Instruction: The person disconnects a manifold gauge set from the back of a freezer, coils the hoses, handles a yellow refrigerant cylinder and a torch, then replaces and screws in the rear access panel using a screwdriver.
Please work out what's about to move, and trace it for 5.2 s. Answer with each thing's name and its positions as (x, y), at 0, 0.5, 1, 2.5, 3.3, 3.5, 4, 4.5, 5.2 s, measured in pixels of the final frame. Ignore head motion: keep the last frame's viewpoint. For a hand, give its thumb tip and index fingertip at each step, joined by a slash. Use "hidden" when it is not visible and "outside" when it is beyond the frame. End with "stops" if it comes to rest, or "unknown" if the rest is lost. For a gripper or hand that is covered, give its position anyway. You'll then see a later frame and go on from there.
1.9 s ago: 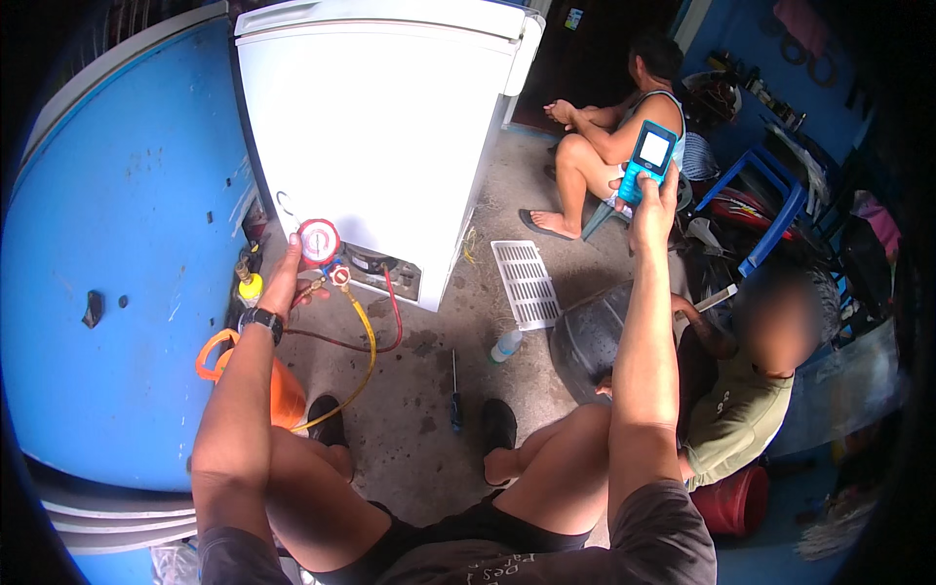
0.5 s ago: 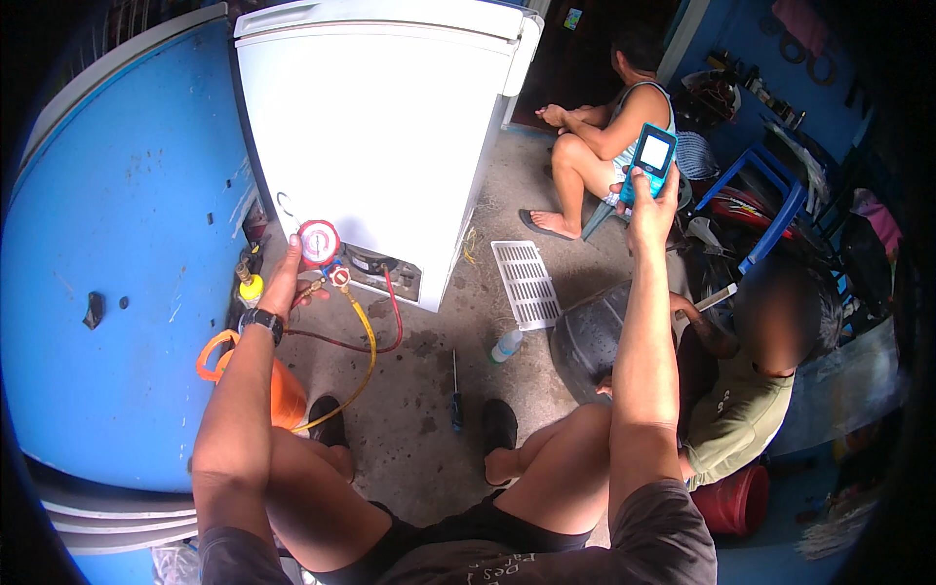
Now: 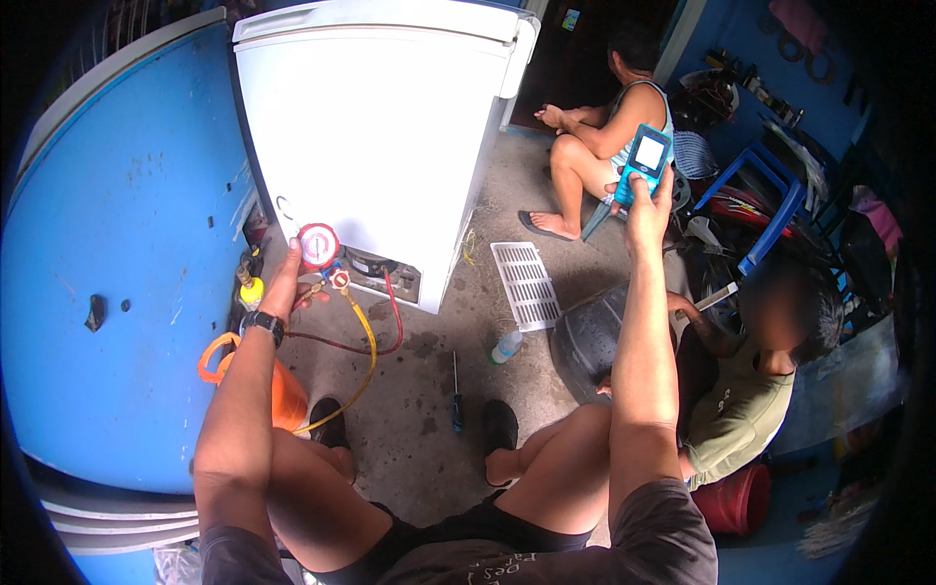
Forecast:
right hand: (635, 173)/(652, 154) (640, 178)/(655, 154) (633, 180)/(652, 153) (631, 187)/(654, 152) (633, 189)/(650, 150) (632, 187)/(646, 149) (623, 191)/(646, 150) (624, 189)/(653, 153) (628, 184)/(647, 150)

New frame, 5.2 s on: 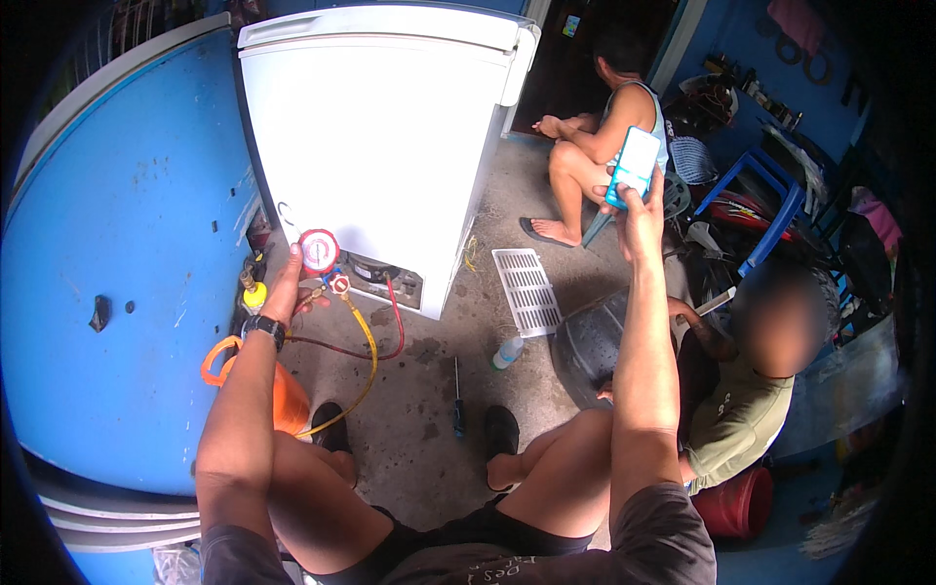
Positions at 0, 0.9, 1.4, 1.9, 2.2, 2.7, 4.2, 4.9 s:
red manifold gauge: (319, 252) (326, 252) (362, 244) (345, 255) (353, 253) (364, 246) (350, 242) (331, 241)
blue keypad phone: (633, 167) (628, 172) (610, 209) (575, 248) (574, 248) (571, 243) (574, 238) (570, 225)
left hand: (292, 243)/(314, 257) (300, 242)/(321, 256) (340, 233)/(353, 245) (318, 241)/(340, 259) (320, 237)/(351, 258) (323, 230)/(369, 261) (310, 235)/(350, 245) (297, 233)/(335, 248)
right hand: (626, 189)/(645, 156) (627, 184)/(641, 156) (607, 218)/(621, 199) (572, 255)/(580, 236) (572, 255)/(579, 237) (570, 251)/(573, 232) (574, 246)/(580, 224) (580, 235)/(578, 211)

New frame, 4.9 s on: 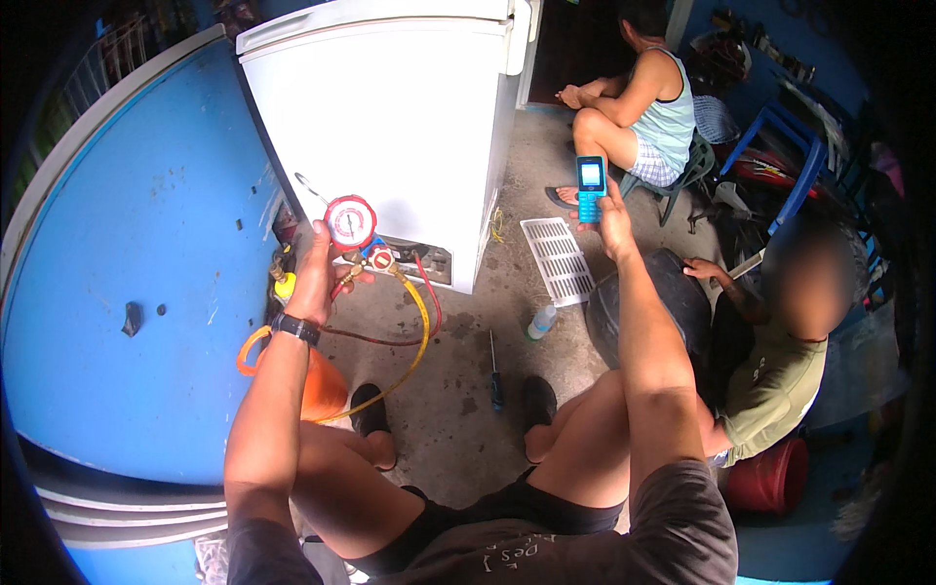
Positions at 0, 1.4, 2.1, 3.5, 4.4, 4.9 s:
red manifold gauge: (351, 224) (393, 225) (400, 230) (386, 229) (379, 235) (386, 242)
blue keypad phone: (591, 189) (654, 365) hidden hidden hidden hidden
left hand: (315, 219)/(356, 231) (372, 216)/(387, 225) (379, 219)/(394, 229) (365, 221)/(379, 229) (351, 226)/(372, 239) (354, 234)/(376, 246)
right hand: (601, 197)/(598, 174) (667, 371)/(662, 347) (595, 581)/(588, 572) (562, 533)/(563, 505) (568, 540)/(567, 516) (590, 520)/(592, 498)

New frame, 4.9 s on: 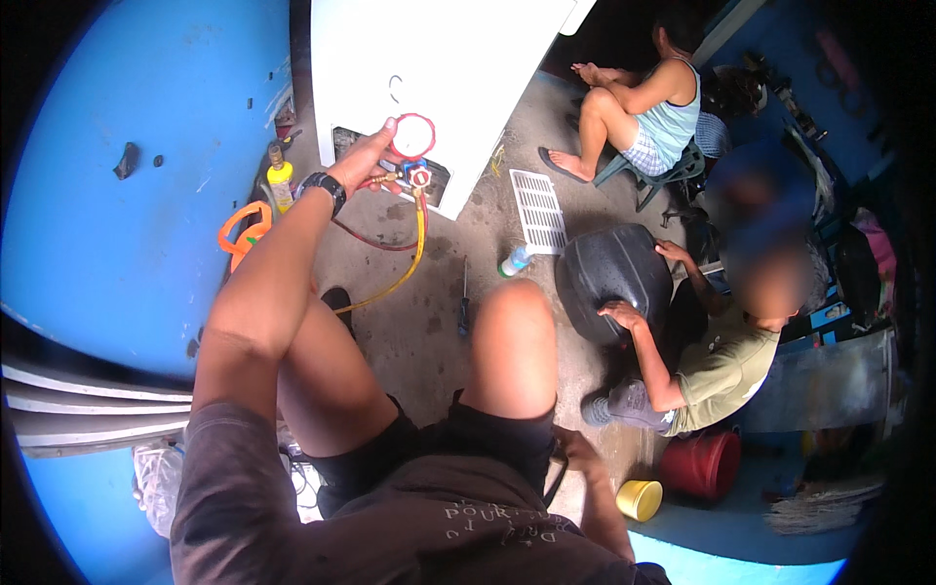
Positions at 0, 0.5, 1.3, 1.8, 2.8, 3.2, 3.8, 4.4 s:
red manifold gauge: (412, 137) (445, 139) (476, 140) (487, 162) (469, 160) stops
red charging hose: (392, 247) (392, 247) (392, 247) (409, 233) (406, 233) (401, 232) (403, 233) (409, 230)
left hand: (391, 119)/(395, 142) (427, 113)/(435, 144) (352, 158)/(349, 171) (395, 173)/(400, 180) (399, 175)/(403, 176) (397, 176)/(400, 176) (403, 174)/(406, 181) (399, 179)/(405, 182)
right hand: (545, 453)/(546, 432) (472, 209)/(495, 149) (468, 180)/(483, 142) (474, 197)/(496, 161) (464, 191)/(484, 154) stops

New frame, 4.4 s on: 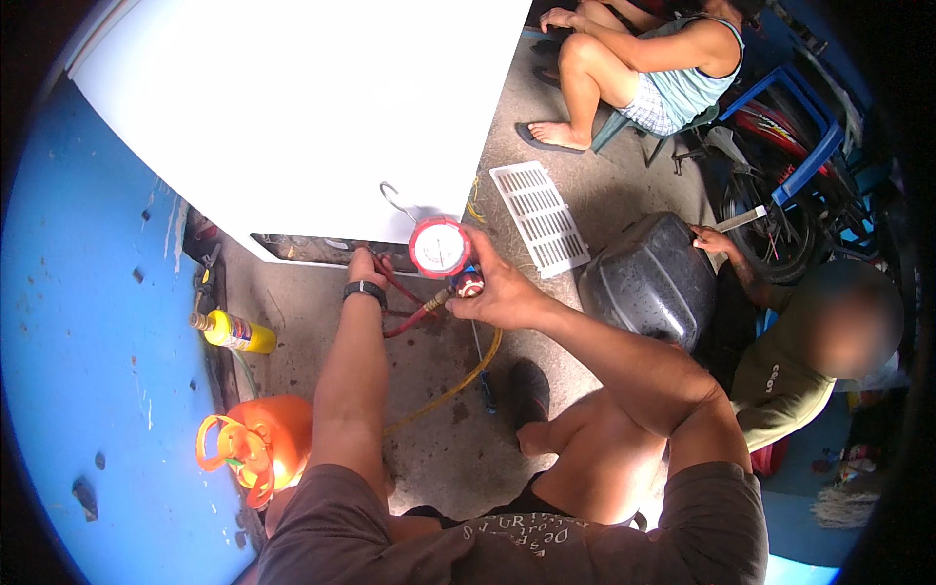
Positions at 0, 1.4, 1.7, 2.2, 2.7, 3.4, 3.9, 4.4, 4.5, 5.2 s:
red manifold gauge: (440, 249) (441, 248) (449, 249) (442, 250) (448, 249) (449, 254) (450, 257) (431, 335) (441, 337) (450, 312)
red charging hose: (399, 314) (399, 314) (405, 313) (400, 314) (403, 315) (405, 327) (403, 332) (358, 375) stops
left hand: (365, 246)/(373, 246) (358, 245)/(372, 238) (366, 244)/(380, 237) (357, 243)/(373, 240) (364, 238)/(378, 236) (370, 242)/(381, 241) (378, 239)/(394, 238) (282, 247)/(285, 244) (295, 218)/(304, 219) (321, 222)/(312, 214)
right hand: (451, 303)/(461, 227) (454, 304)/(462, 227) (459, 305)/(468, 230) (454, 306)/(463, 228) (461, 304)/(472, 227) (466, 305)/(476, 234) (469, 307)/(476, 239) (472, 378)/(451, 310) (479, 382)/(462, 316) (490, 364)/(477, 294)

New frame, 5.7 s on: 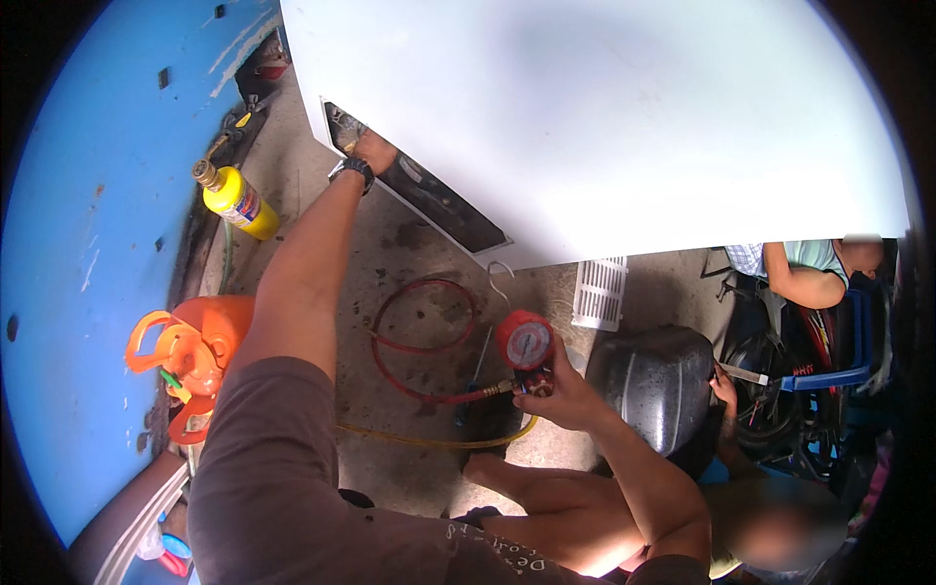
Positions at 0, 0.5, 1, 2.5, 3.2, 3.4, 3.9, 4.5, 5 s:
red manifold gauge: (526, 344) (514, 363) (470, 366) (450, 363) stops
left hand: (402, 132)/(397, 115) (403, 127)/(396, 107) (387, 135)/(377, 126) (378, 137)/(369, 129) (390, 414)/(376, 385) (374, 565)/(372, 522) (347, 548)/(344, 498) (347, 548)/(345, 502) (348, 421)/(349, 391)
right hand: (516, 398)/(539, 327) (501, 412)/(521, 356) (468, 401)/(478, 369) (447, 208)/(454, 196) (438, 196)/(457, 191) (440, 201)/(456, 192) (434, 212)/(455, 202) (445, 200)/(458, 194) (436, 196)/(454, 195)

